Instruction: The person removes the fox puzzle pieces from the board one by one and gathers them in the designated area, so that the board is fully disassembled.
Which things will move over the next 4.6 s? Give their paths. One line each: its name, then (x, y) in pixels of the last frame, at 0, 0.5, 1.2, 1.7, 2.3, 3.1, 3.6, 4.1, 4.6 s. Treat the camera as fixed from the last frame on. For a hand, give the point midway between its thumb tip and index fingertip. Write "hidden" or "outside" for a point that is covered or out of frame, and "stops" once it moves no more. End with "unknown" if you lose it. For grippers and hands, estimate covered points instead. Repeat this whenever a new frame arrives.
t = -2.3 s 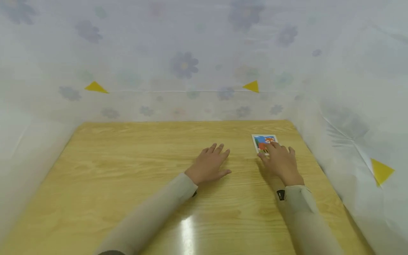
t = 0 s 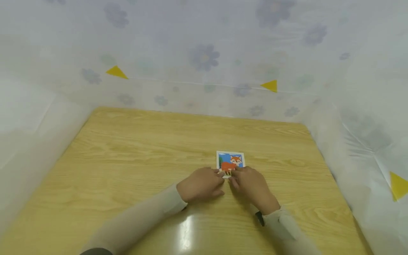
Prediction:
white square puzzle board: (231, 164) (212, 176) (209, 179) stops
left hand: (222, 190) (204, 203) (201, 176) (203, 178) (202, 175) (203, 172) (201, 170) (197, 171) (198, 175)
right hand: (232, 177) (216, 188) (209, 185) (211, 188) (210, 188) (210, 189) stops

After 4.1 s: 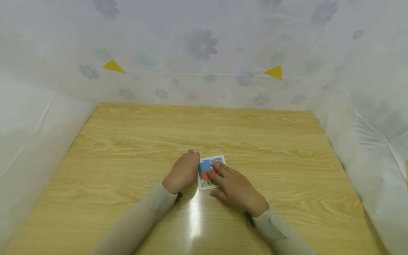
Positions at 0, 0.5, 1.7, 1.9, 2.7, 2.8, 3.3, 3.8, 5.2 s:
blue sky and green treetop puzzle piece: hidden hidden (200, 161) (188, 151) (161, 139) stops
left hand: (198, 165) (199, 170) (201, 157) (189, 148) (162, 137) (161, 137) (173, 135) (208, 160) (205, 163)

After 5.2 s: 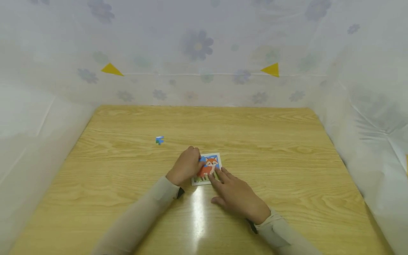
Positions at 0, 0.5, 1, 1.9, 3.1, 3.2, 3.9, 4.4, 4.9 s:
blue sky and fox ear puzzle piece: (205, 160) (204, 160) (204, 160) (188, 145) (180, 137) (180, 137) stops
left hand: (204, 162) (205, 160) (204, 159) (189, 143) (188, 140) (196, 145) (211, 163) (212, 158) (212, 157)
right hand: (212, 188) (211, 187) (210, 187) (210, 187) (210, 188) (210, 188) (213, 197) (210, 186) (209, 187)

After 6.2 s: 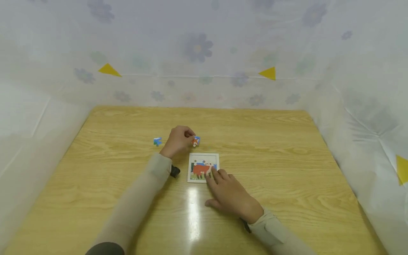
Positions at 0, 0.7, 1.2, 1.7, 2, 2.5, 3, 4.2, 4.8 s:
green and orange fox tail puzzle piece: (195, 168) (195, 168) (195, 168) (195, 167) (195, 168) (196, 168) (196, 168) (195, 164) (157, 155)
left hand: (197, 137) (192, 137) (194, 139) (198, 166) (196, 172) (196, 175) (197, 175) (195, 162) (158, 152)

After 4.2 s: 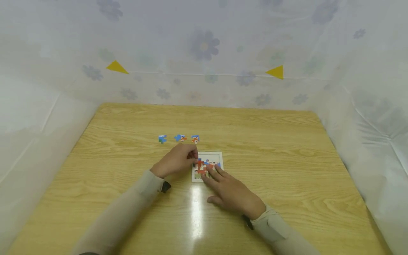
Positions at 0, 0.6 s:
green and orange fox tail puzzle piece: (198, 163) (161, 152)
left hand: (198, 161) (163, 149)

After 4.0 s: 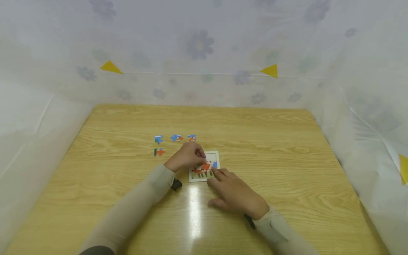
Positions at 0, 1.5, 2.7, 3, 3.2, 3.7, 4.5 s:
orange fox body puzzle piece: (203, 166) (201, 163) (176, 153) stops
left hand: (208, 160) (205, 158) (177, 148) (177, 148) (179, 146) (209, 160) (215, 163)
right hand: (210, 195) (212, 194) (211, 193) (211, 193) (210, 193) (211, 189) (216, 186)

